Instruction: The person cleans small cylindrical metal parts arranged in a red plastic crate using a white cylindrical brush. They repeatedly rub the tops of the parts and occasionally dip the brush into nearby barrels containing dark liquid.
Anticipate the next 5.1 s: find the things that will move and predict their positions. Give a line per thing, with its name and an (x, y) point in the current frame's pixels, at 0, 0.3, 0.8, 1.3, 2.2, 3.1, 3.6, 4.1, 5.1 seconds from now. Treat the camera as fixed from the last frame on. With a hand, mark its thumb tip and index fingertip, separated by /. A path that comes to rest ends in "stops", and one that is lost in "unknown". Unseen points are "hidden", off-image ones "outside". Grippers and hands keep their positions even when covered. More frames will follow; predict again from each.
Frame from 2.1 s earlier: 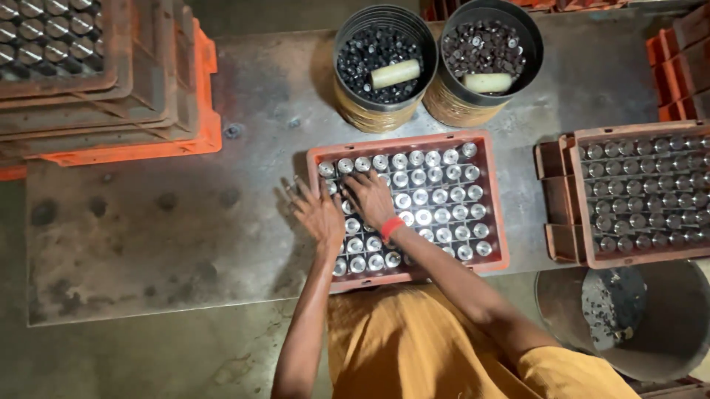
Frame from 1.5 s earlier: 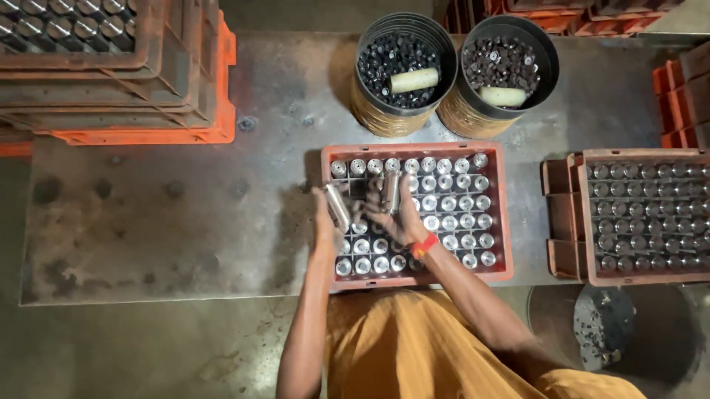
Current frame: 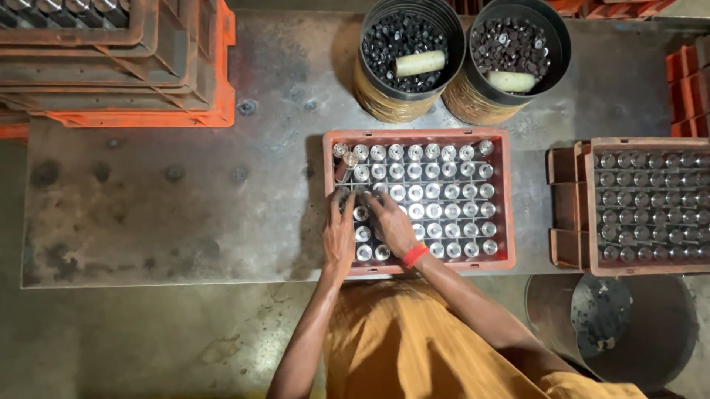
pair of steel cylinders: hidden (363, 212) (390, 207) hidden hidden hidden hidden hidden hidden
pair of steel cylinders: hidden hidden hidden hidden (346, 238) (336, 254) hidden hidden hidden
pair of steel cylinders: hidden hidden hidden hidden (374, 235) (385, 251) (397, 245) (396, 248) (382, 215)
left hand: (347, 217)/(350, 194) (347, 221)/(336, 207) (329, 204)/(334, 200) (349, 240)/(346, 224) (354, 248)/(343, 226) (341, 250)/(341, 244) (356, 261)/(356, 245) (350, 259)/(345, 240) (357, 235)/(357, 230)
right hand: (370, 216)/(369, 194) (362, 220)/(363, 210) (392, 193)/(390, 187) (375, 237)/(370, 223) (370, 246)/(374, 226) (391, 237)/(389, 231) (398, 229)/(391, 235) (395, 233)/(389, 236) (388, 222)/(385, 213)

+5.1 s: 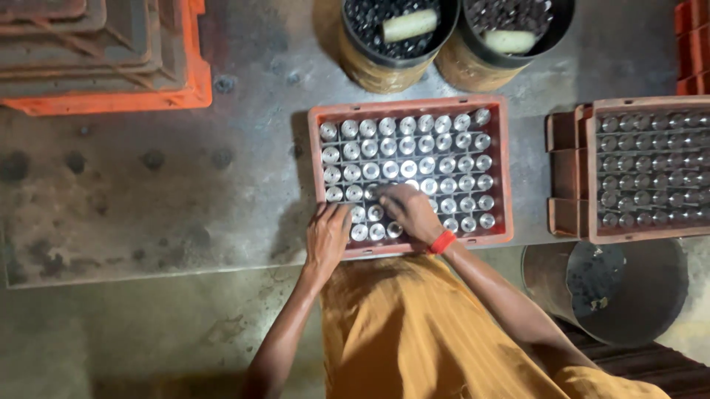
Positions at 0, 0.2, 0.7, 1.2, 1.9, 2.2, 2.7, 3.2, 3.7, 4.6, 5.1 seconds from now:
pair of steel cylinders: hidden (389, 148) (417, 148) (404, 150) hidden hidden hidden hidden hidden hidden hidden
pair of steel cylinders: hidden hidden hidden hidden (417, 172) (401, 171) hidden hidden hidden hidden hidden
left hand: (350, 214)/(350, 209) (371, 158)/(358, 147) (354, 138)/(349, 140) (369, 168)/(373, 154) (352, 159)/(356, 158) (367, 191)/(371, 175) (368, 194)/(358, 183) (370, 214)/(374, 195) (375, 216)/(365, 204) (370, 236)/(375, 224) (371, 214)/(371, 210)
right hand: (381, 199)/(378, 190) (388, 154)/(391, 141) (434, 132)/(427, 123) (403, 167)/(398, 147) (418, 158)/(401, 158) (399, 187)/(399, 169) (409, 185)/(412, 178) (397, 211)/(394, 189) (400, 218)/(404, 208) (394, 235)/(390, 221) (423, 206)/(419, 195)

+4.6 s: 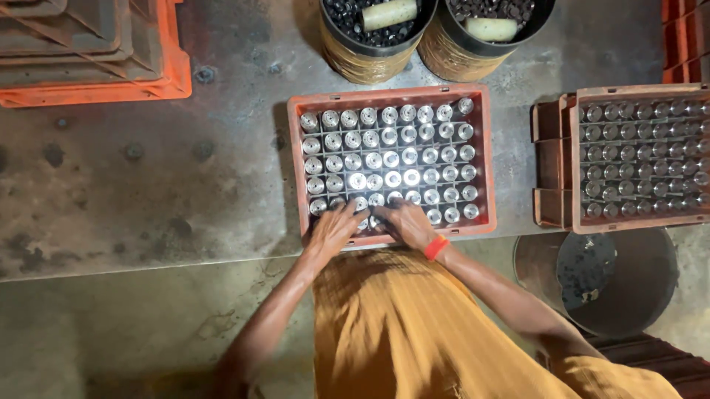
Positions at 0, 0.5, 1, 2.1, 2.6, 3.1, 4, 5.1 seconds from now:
pair of steel cylinders: hidden hidden hidden hidden hidden (381, 169) (388, 188) hidden
pair of steel cylinders: hidden hidden hidden hidden hidden (415, 169) (432, 184) hidden
left hand: (356, 228)/(362, 216) (355, 205)/(356, 202) (354, 216)/(359, 209) (384, 152)/(387, 130) (396, 153)/(380, 146) (389, 178)/(378, 157) (388, 178)/(382, 168) (368, 188)/(365, 184)
right hand: (380, 227)/(376, 213) (407, 196)/(404, 186) (391, 208)/(385, 201) (408, 149)/(413, 129) (399, 159)/(402, 148) (408, 174)/(420, 160) (421, 183)/(422, 172) (443, 181)/(426, 178)

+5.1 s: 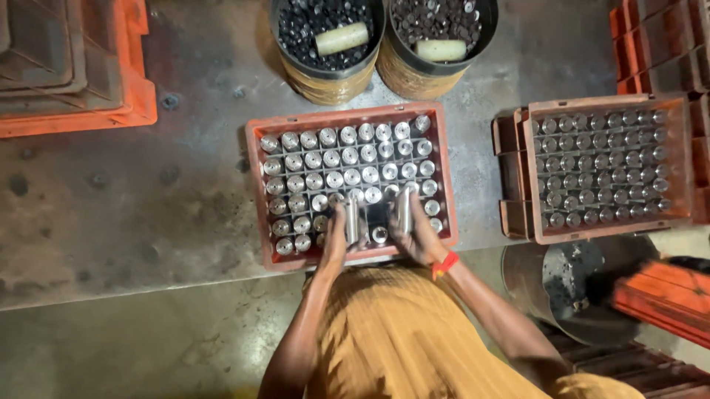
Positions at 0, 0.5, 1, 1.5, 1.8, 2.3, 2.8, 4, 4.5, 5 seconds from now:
pair of steel cylinders: hidden hidden hidden (389, 234) (401, 211) hidden hidden hidden hidden hidden
left hand: (337, 206)/(337, 202) (353, 239)/(366, 229) (361, 244)/(359, 230) (360, 251)/(358, 234) (363, 223)/(366, 212) (390, 143)/(374, 140) (380, 148)/(370, 142) (391, 185)/(381, 168) (391, 191)/(377, 183) (390, 196)/(375, 184)
right hand: (405, 197)/(392, 194) (383, 237)/(388, 210) (385, 239)/(382, 219) (388, 248)/(385, 226) (394, 216)/(389, 205) (390, 145)/(397, 130) (410, 153)/(415, 144) (407, 181)/(418, 168) (401, 191)/(410, 176) (413, 202)/(420, 188)

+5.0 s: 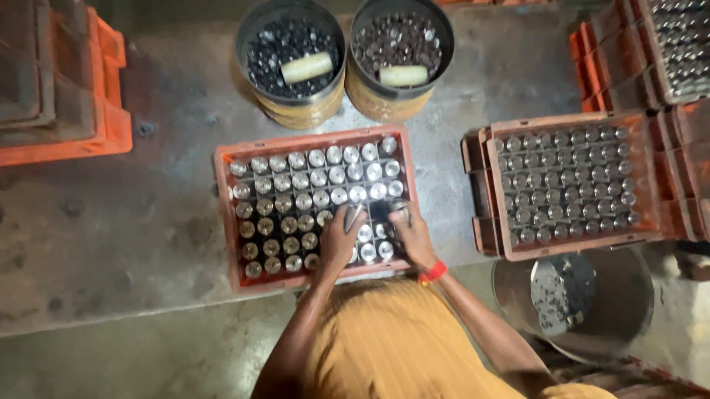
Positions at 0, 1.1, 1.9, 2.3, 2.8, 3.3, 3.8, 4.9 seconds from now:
pair of steel cylinders: hidden hidden hidden hidden hidden hidden (416, 250) (411, 210)
left hand: (365, 216)/(350, 204) (369, 236)/(356, 226) (368, 246)/(367, 244) (356, 223)/(370, 227) (371, 233)/(376, 227) (395, 217)/(397, 215) (389, 205)/(395, 204) (388, 179)/(380, 169)
right hand: (386, 222)/(393, 207) (386, 247)/(393, 228) (387, 252)/(383, 236) (406, 227)/(404, 225) (408, 254)/(396, 242) (407, 247)/(388, 237) (413, 241)/(410, 238) (423, 201)/(421, 196)

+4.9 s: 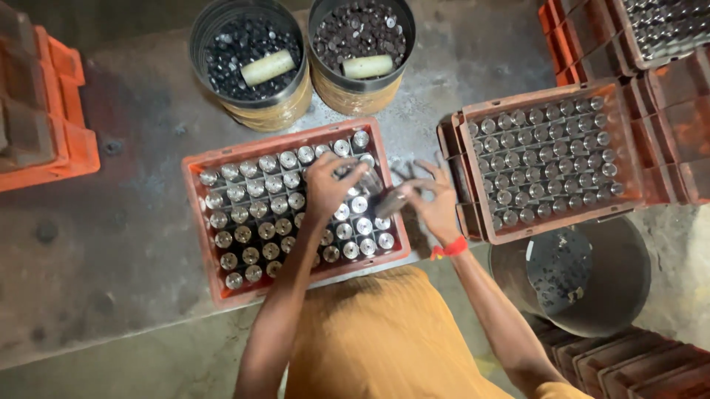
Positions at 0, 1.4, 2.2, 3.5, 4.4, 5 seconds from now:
pair of steel cylinders: (366, 177) (344, 164) hidden hidden hidden hidden
handful of small dark caps: hidden hidden hidden (360, 38) (381, 27) (292, 247)
left hand: (364, 172)/(356, 163) (322, 146)/(359, 150) (278, 248)/(269, 242) (291, 262)/(284, 261) (292, 252)/(284, 248) (271, 258)/(284, 243)
right hand: (402, 192)/(400, 186) (368, 218)/(375, 199) (370, 193)/(375, 158) (355, 43)/(356, 31) outside (273, 235)/(274, 237)

